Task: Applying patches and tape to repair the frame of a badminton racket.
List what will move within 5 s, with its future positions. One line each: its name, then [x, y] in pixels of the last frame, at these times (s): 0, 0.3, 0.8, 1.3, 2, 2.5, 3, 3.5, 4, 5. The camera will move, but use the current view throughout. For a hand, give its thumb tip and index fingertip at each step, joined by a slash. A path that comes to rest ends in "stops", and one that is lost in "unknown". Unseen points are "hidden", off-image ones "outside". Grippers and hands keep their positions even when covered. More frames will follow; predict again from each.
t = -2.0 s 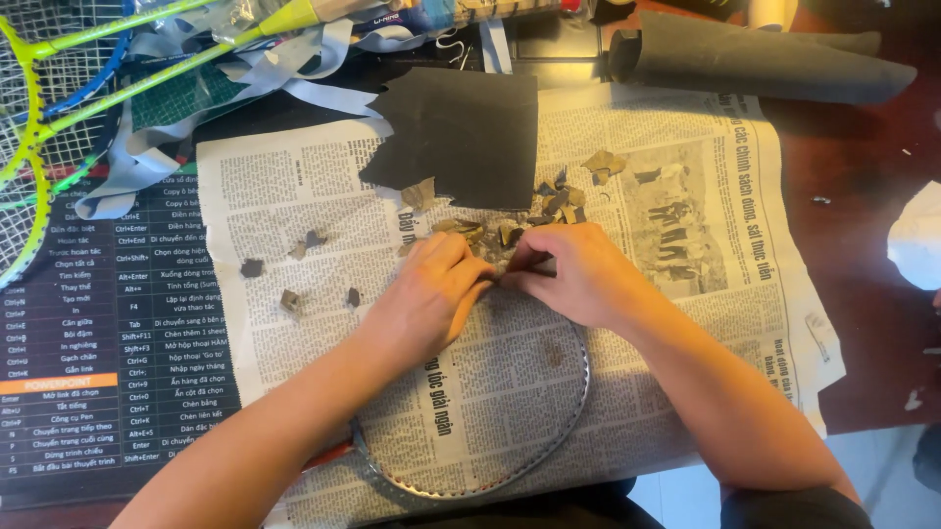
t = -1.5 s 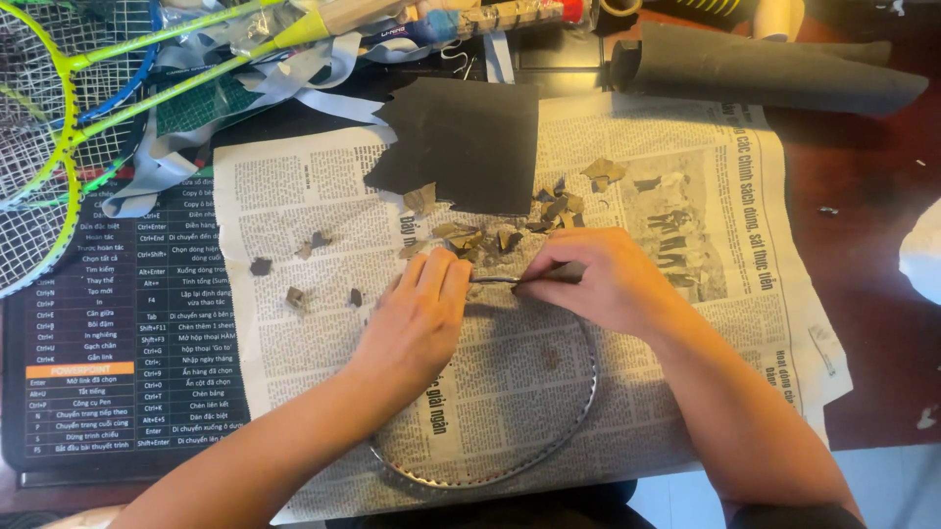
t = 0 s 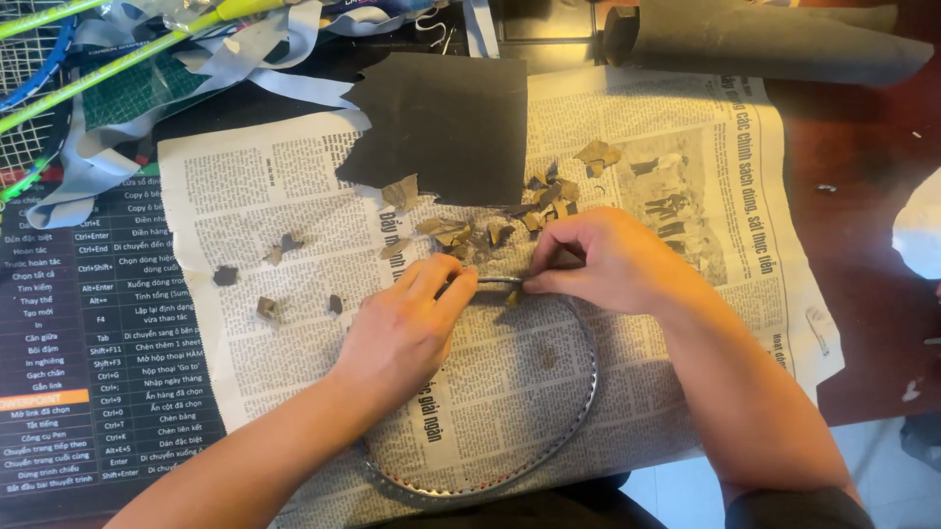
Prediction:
small torn piece of sandpaper: [520, 288] [518, 286] [523, 289] [522, 289] [506, 290] [518, 292] [518, 289] [506, 291] [504, 289] [492, 289]
right hand: [535, 289]/[540, 278] [531, 289]/[535, 278] [539, 295]/[545, 281] [535, 294]/[541, 280] [522, 291]/[530, 281] [533, 294]/[541, 285] [534, 290]/[542, 281] [521, 291]/[528, 282] [519, 290]/[526, 282] [505, 287]/[517, 275]

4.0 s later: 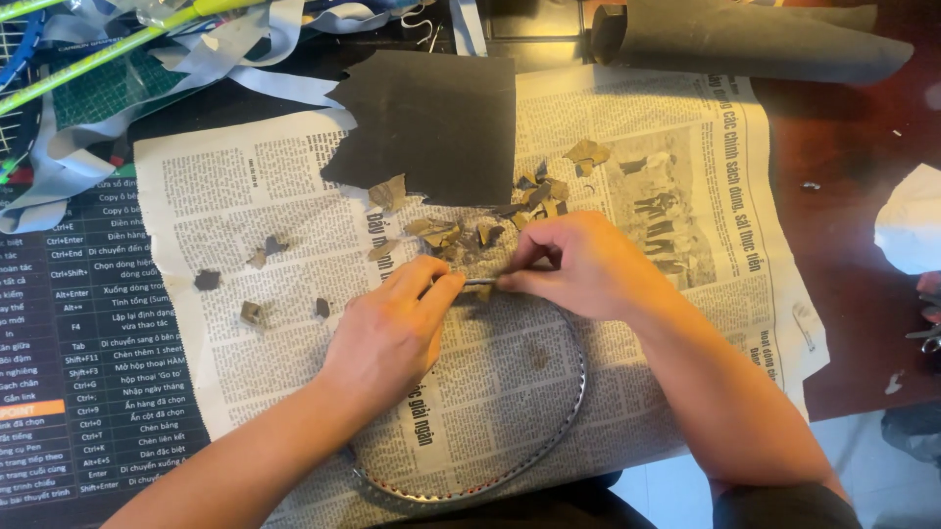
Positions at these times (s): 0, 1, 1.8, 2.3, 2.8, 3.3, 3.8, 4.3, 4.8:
small torn piece of sandpaper: [493, 287] [480, 287] [499, 291] [529, 305] [523, 309] stops
left hand: [435, 316]/[456, 275] [437, 316]/[457, 275] [438, 313]/[456, 279] [447, 325]/[481, 286] [466, 313]/[453, 304] stops
right hand: [507, 287]/[514, 279] [493, 284]/[505, 272] [517, 294]/[526, 282] [544, 318]/[527, 295] [537, 316]/[529, 297] [534, 309]/[537, 302] [537, 311]/[542, 303] [533, 311]/[536, 303] [529, 309]/[534, 301]

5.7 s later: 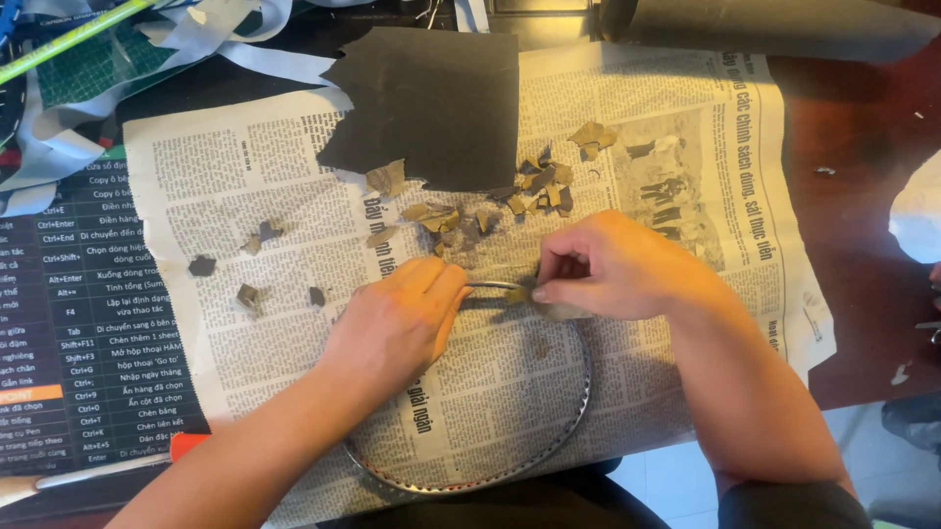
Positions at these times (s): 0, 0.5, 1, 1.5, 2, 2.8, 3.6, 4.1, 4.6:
small torn piece of sandpaper: [529, 297] [525, 296] [542, 240] [552, 262] [516, 294] [491, 290] [487, 290] [503, 291] [529, 285]
left hand: [466, 298]/[451, 292] [467, 301]/[450, 297] [466, 301]/[448, 294] [464, 297]/[447, 292] [464, 303]/[453, 293] [459, 302]/[448, 295] [452, 309]/[450, 295] [452, 316]/[452, 296] [456, 309]/[452, 297]
right hand: [541, 299]/[546, 293] [537, 299]/[542, 292] [568, 246]/[557, 232] [569, 272]/[569, 252] [531, 306]/[521, 292] [515, 314]/[498, 295] [520, 322]/[498, 296] [527, 330]/[507, 304] [534, 331]/[524, 310]

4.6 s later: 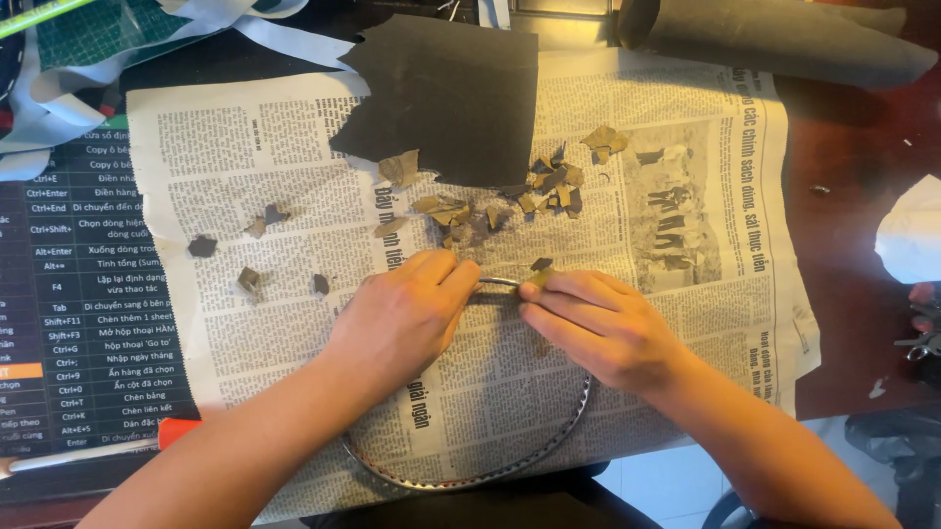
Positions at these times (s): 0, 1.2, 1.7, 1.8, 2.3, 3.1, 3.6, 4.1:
small torn piece of sandpaper: [535, 279] [519, 278] [518, 280] [509, 281] [502, 275] [529, 277] [530, 280] [520, 283]
right hand: [539, 326]/[530, 304] [527, 303]/[523, 290] [530, 300]/[527, 285] [523, 300]/[517, 285] [516, 297]/[511, 283] [542, 316]/[528, 295] [543, 332]/[528, 306] [536, 331]/[517, 304]

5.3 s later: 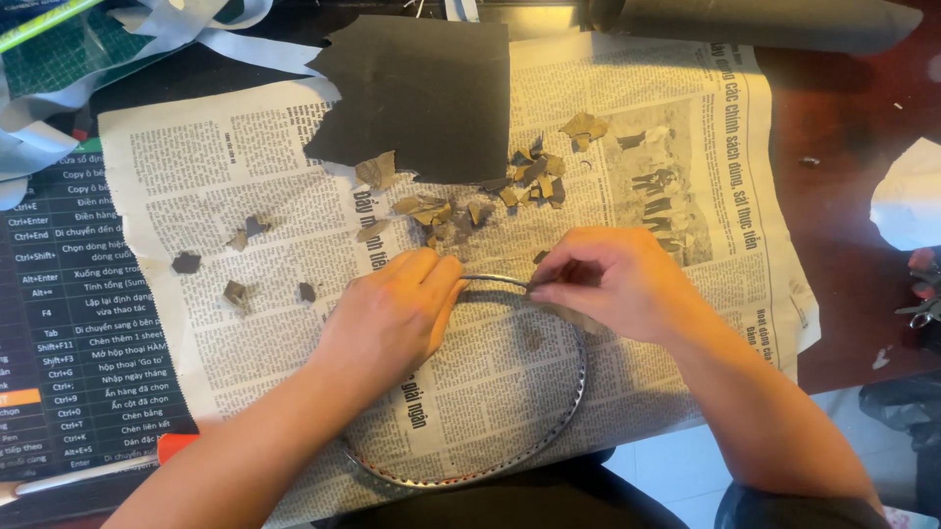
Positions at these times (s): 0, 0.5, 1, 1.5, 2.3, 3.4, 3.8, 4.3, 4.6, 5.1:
small torn piece of sandpaper: [556, 301] [553, 307] [552, 304] [528, 299] [542, 302] [523, 296] [536, 301] [530, 297] [518, 298] [519, 297]
left hand: [458, 293]/[443, 287] [451, 295]/[442, 290] [450, 293]/[441, 287] [449, 295]/[441, 289] [448, 294]/[441, 288] [439, 299]/[442, 286] stops
right hand: [542, 300]/[538, 286] [532, 295]/[539, 285] [531, 288]/[541, 285] [512, 284]/[524, 280] [534, 290]/[545, 287] [517, 284]/[536, 277] [532, 291]/[546, 288] [516, 286]/[528, 278] [503, 284]/[520, 273] [505, 285]/[516, 275]

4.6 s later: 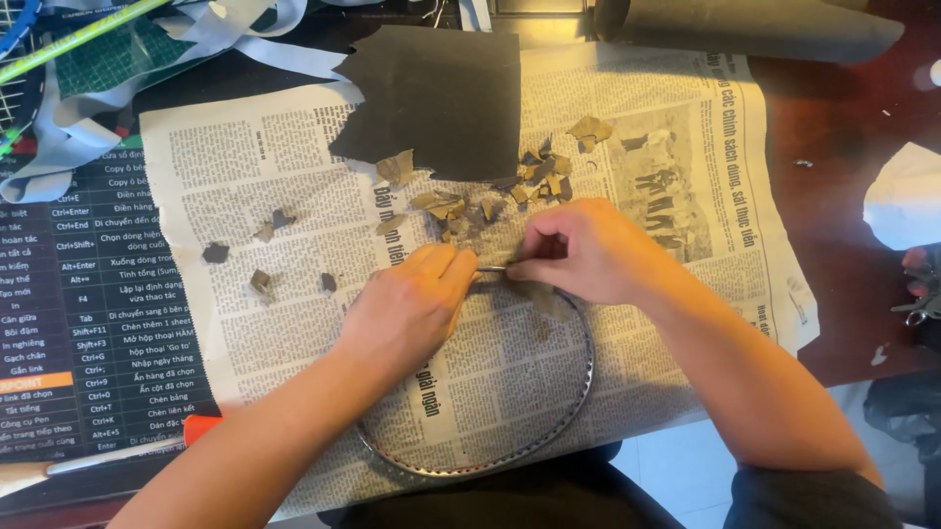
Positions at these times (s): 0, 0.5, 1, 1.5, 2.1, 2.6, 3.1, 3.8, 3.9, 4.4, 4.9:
small torn piece of sandpaper: [532, 289] [533, 288] [539, 289] [539, 289] [531, 255] [494, 281] [478, 285] [499, 287] [477, 287] stops
left hand: [464, 287]/[457, 280] [459, 290]/[456, 280] [456, 291]/[455, 282] [450, 294]/[454, 281] [456, 302]/[453, 285] [457, 295]/[448, 284] [437, 301]/[447, 283] [434, 301]/[448, 281] [439, 299]/[447, 281] stops
right hand: [518, 276]/[534, 265] [520, 276]/[531, 267] [526, 278]/[540, 267] [524, 279]/[534, 269] [542, 257]/[529, 229] [509, 278]/[494, 247] [492, 279]/[491, 253] [515, 278]/[519, 263] [495, 277]/[496, 262] [489, 279]/[491, 265] [488, 281]/[487, 266]

